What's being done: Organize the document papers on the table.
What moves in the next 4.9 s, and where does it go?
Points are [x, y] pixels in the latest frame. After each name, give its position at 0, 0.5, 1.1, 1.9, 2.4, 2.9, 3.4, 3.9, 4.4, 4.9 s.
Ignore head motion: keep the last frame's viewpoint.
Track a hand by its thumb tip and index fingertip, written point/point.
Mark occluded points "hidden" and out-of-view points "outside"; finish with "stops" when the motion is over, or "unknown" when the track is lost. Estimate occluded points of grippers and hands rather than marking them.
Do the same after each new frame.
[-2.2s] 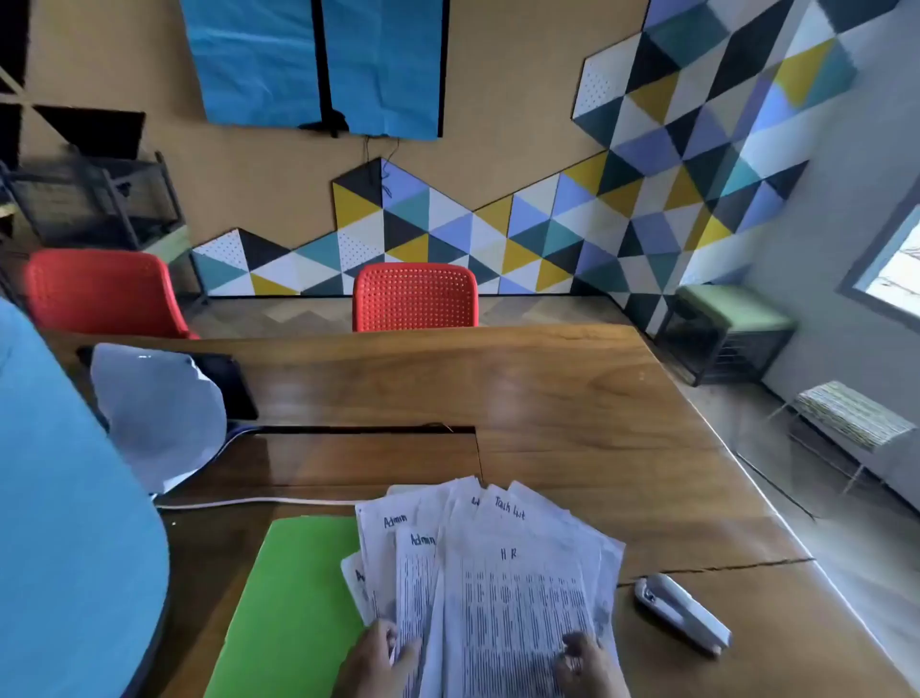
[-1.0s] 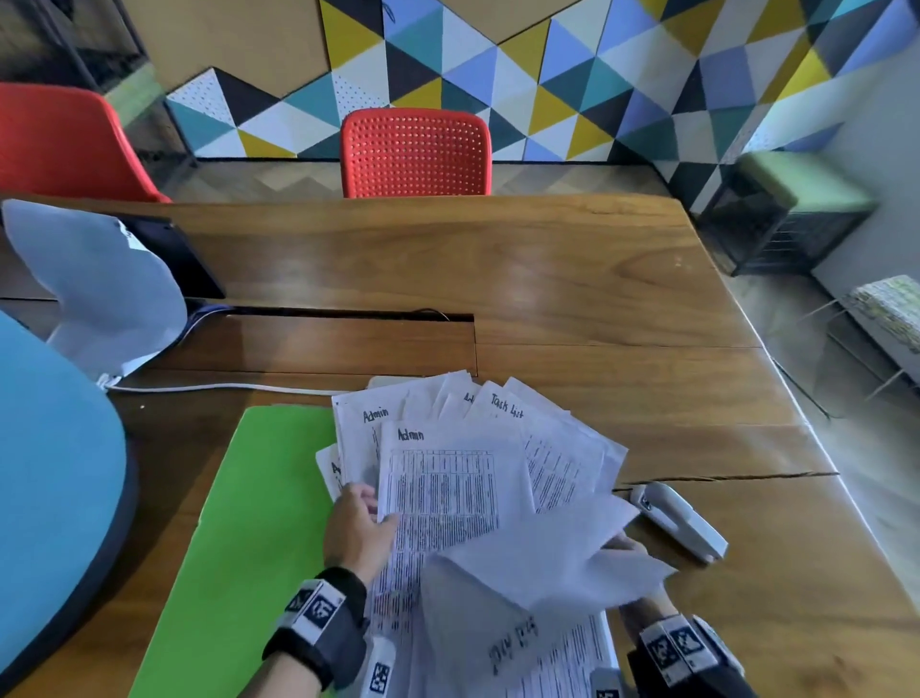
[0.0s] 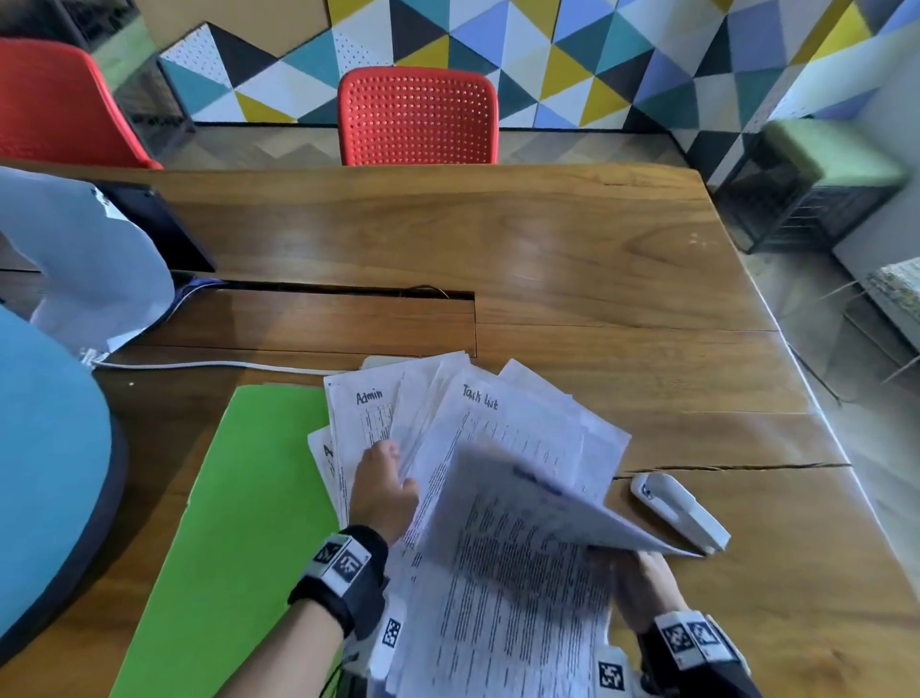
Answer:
stack of printed papers: [515, 568] [517, 567] [519, 543] [529, 570] [523, 556] [535, 588] [550, 546] [548, 543] [521, 594] [481, 565]
printed Admin sheet: hidden hidden hidden [438, 454] [382, 446] [500, 469] hidden hidden hidden hidden
printed Admin sheet: hidden hidden hidden hidden hidden hidden [444, 461] [412, 463] [478, 486] hidden
left hand: [409, 480]/[398, 449] [450, 521]/[436, 508] [413, 452]/[411, 451] [418, 450]/[396, 483] [339, 459]/[331, 457] [537, 525]/[542, 536] [415, 471]/[400, 459] [374, 464]/[363, 455] [533, 530]/[525, 529] [335, 488]/[318, 483]
right hand: [584, 540]/[578, 529] [577, 543]/[586, 519] [578, 563]/[569, 536] [586, 568]/[585, 531] [588, 537]/[575, 520] [588, 470]/[570, 462] [616, 552]/[607, 547] [606, 546]/[603, 524] [562, 465]/[536, 472] [543, 557]/[541, 549]

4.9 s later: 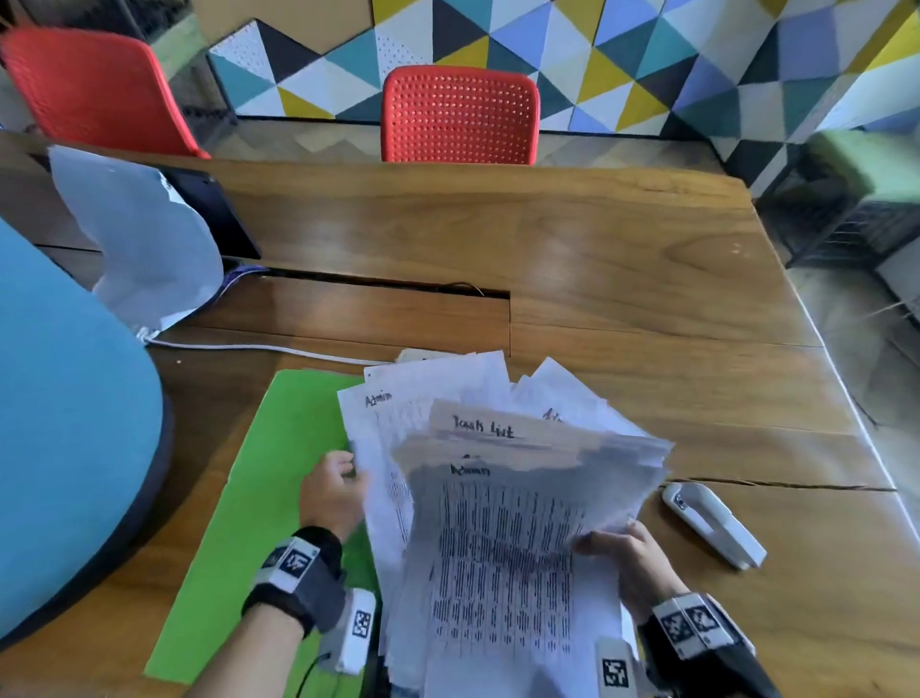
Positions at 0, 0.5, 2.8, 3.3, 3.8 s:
stack of printed papers: [510, 561] [456, 529] [519, 551] hidden hidden
left hand: [369, 474]/[352, 469] [370, 468]/[378, 454] [450, 467]/[458, 455] unknown
right hand: [575, 558]/[571, 551] [504, 504]/[514, 490] [584, 534]/[584, 515] unknown

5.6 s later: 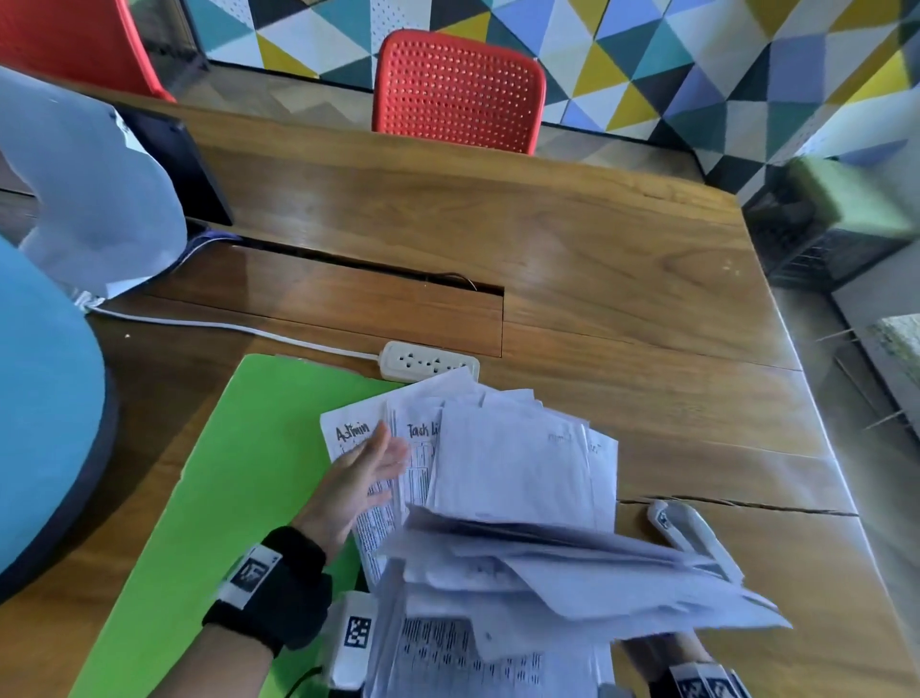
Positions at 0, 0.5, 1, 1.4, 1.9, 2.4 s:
stack of printed papers: hidden hidden hidden [532, 602] [500, 532] [493, 527]
printed Admin sheet: [510, 468] [510, 461] [510, 452] [510, 441] hidden hidden
white sheet with handwritten corner note: hidden hidden [444, 365] [444, 365] [389, 421] [384, 442]

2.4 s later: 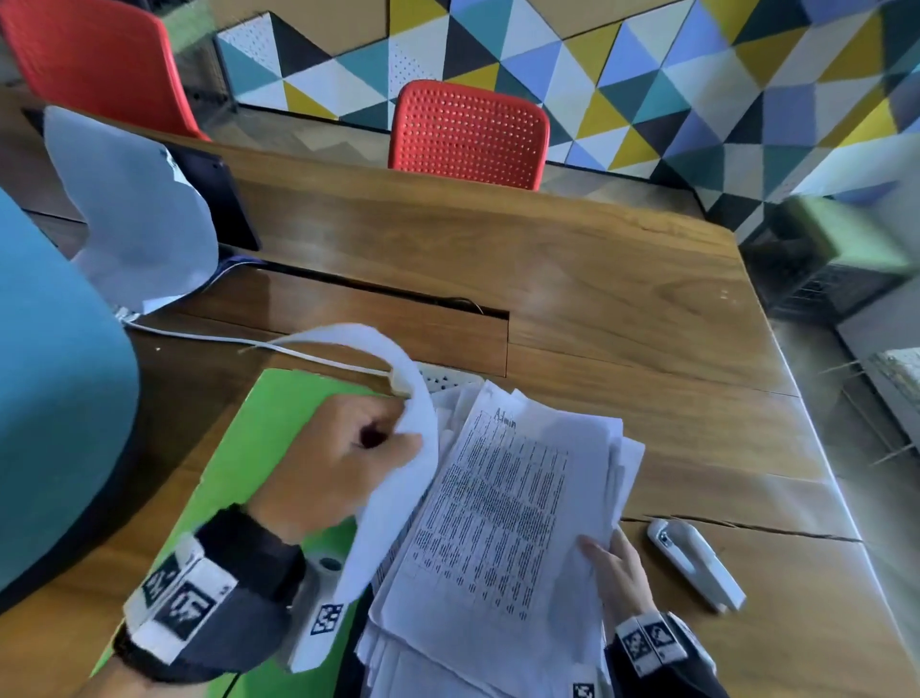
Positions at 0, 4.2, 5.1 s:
stack of printed papers: [496, 540] [535, 565] [543, 551]
left hand: [426, 436]/[372, 459] [451, 511]/[447, 516] [447, 500]/[438, 512]

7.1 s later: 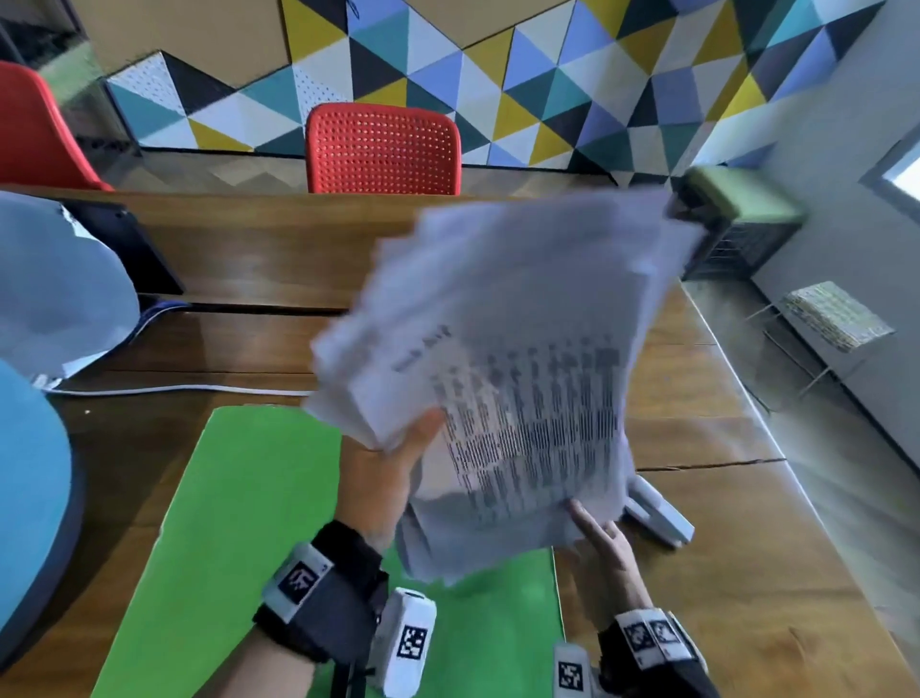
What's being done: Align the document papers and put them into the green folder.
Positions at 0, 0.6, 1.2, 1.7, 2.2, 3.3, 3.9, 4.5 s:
stack of printed papers: [510, 389] [504, 434] [508, 429] [517, 424] [516, 427] [505, 433] [498, 434] [474, 464]
left hand: [443, 419]/[431, 397] [360, 425]/[354, 405] [425, 425]/[416, 418] [431, 410]/[414, 392] [440, 398]/[424, 372] [436, 389]/[399, 377] [404, 338]/[397, 363] [431, 360]/[418, 375]
right hand: [568, 501]/[563, 490] [611, 469]/[609, 443] [577, 478]/[589, 465] [593, 473]/[596, 466] [641, 435]/[634, 430] [646, 442]/[640, 440] [549, 586]/[612, 453] [541, 565]/[551, 476]

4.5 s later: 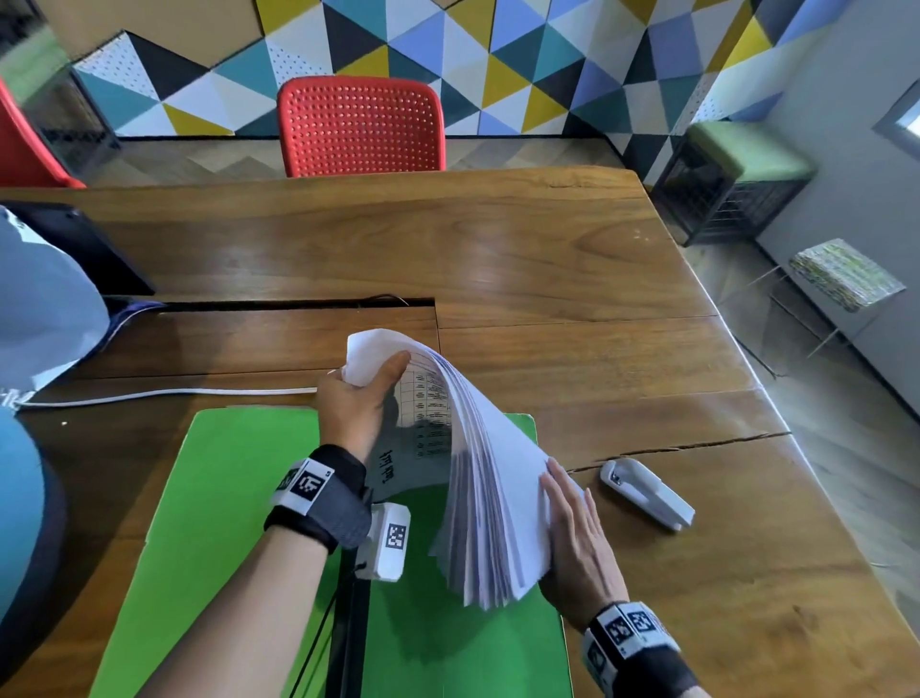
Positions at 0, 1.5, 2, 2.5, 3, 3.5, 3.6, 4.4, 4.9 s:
stack of printed papers: [460, 461] [527, 415] [539, 441] [549, 361] [506, 341] [462, 378] [475, 400] [447, 431] [471, 463]
left hand: [407, 356]/[396, 371] [436, 379]/[419, 365] [439, 414]/[424, 386] [419, 396]/[423, 371] [449, 383]/[447, 364] [432, 435]/[424, 426] [443, 447]/[432, 433] [327, 405]/[305, 391] [366, 446]/[361, 436]
right hand: [535, 557]/[542, 468] [606, 460]/[610, 474] [610, 496]/[625, 488] [637, 443]/[616, 422] [543, 405]/[547, 409] [506, 443]/[514, 461] [502, 468]/[514, 480] [590, 426]/[575, 430] [575, 476]/[581, 444]

